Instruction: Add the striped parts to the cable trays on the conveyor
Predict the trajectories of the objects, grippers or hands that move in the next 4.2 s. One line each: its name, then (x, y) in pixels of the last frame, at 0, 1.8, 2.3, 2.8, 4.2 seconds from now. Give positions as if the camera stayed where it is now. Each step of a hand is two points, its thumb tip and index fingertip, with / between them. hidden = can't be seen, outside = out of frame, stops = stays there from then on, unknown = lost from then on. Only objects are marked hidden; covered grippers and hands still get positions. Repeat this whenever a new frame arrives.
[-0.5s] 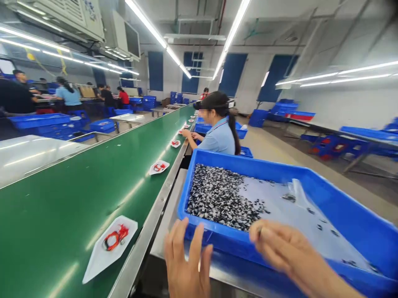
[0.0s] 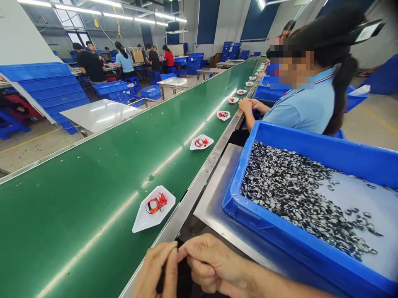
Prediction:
small black-and-white striped part: hidden hidden hidden (164, 182) (153, 216)
left hand: (173, 257)/(177, 245) (209, 257)/(213, 247) (168, 190)/(171, 186) (170, 183)/(168, 189) (212, 246)/(215, 238)

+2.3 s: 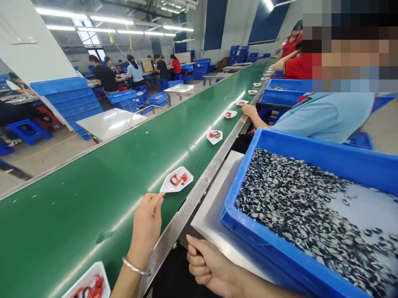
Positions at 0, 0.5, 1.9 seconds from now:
small black-and-white striped part: hidden (163, 191) (149, 224)
left hand: (162, 200)/(166, 195) (167, 192)/(165, 198) (203, 260)/(208, 252)
right hand: (188, 236)/(193, 251) (189, 236)/(193, 251) (191, 238)/(192, 242)

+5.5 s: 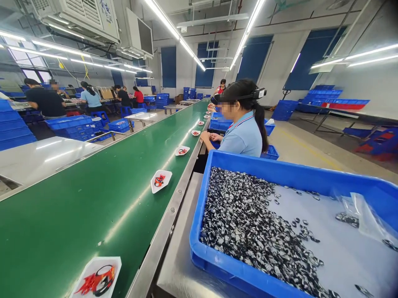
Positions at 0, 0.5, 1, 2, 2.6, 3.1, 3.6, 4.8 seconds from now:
small black-and-white striped part: hidden (160, 244) (147, 198) (133, 224) (133, 224) (133, 224) (133, 224) hidden

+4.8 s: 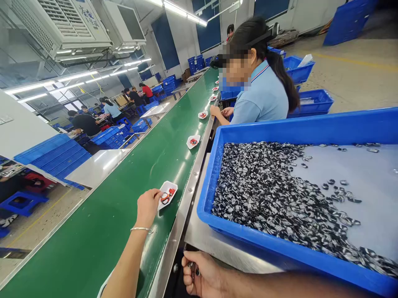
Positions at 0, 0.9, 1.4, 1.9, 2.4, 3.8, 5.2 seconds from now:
small black-and-white striped part: (161, 193) (147, 209) (147, 209) (147, 209) (147, 209) hidden hidden
left hand: (160, 192)/(162, 195) (199, 261)/(197, 264) (195, 264)/(199, 260) (190, 260)/(196, 254) (175, 242)/(178, 233) (190, 248)/(191, 254) unknown
right hand: (185, 254)/(184, 264) (186, 245)/(184, 255) (187, 247)/(183, 255) (186, 250)/(187, 258) (184, 255)/(182, 262) (186, 245)/(180, 255) unknown

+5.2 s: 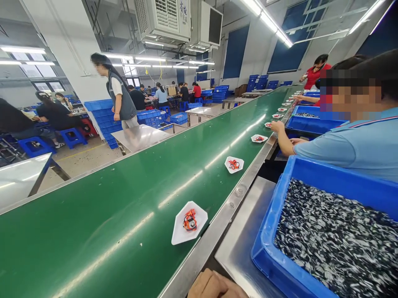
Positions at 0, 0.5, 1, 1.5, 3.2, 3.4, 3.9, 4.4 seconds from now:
small black-and-white striped part: hidden hidden hidden (207, 180) (185, 211) stops

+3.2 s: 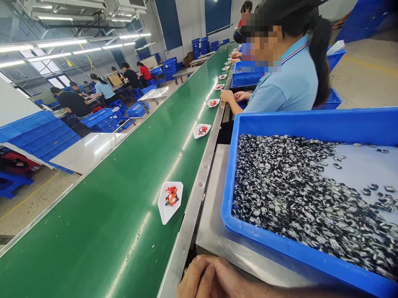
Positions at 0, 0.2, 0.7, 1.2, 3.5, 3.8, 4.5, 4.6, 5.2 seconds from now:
left hand: (204, 280)/(211, 267) (207, 283)/(212, 266) (213, 286)/(216, 275) (188, 222)/(190, 221) unknown
right hand: (200, 263)/(205, 266) (199, 263)/(200, 271) (200, 279)/(199, 275) (193, 272)/(190, 279) (197, 242)/(199, 262) (196, 246)/(187, 268) (193, 255)/(188, 270) (193, 258)/(189, 271) (307, 294)/(294, 286)

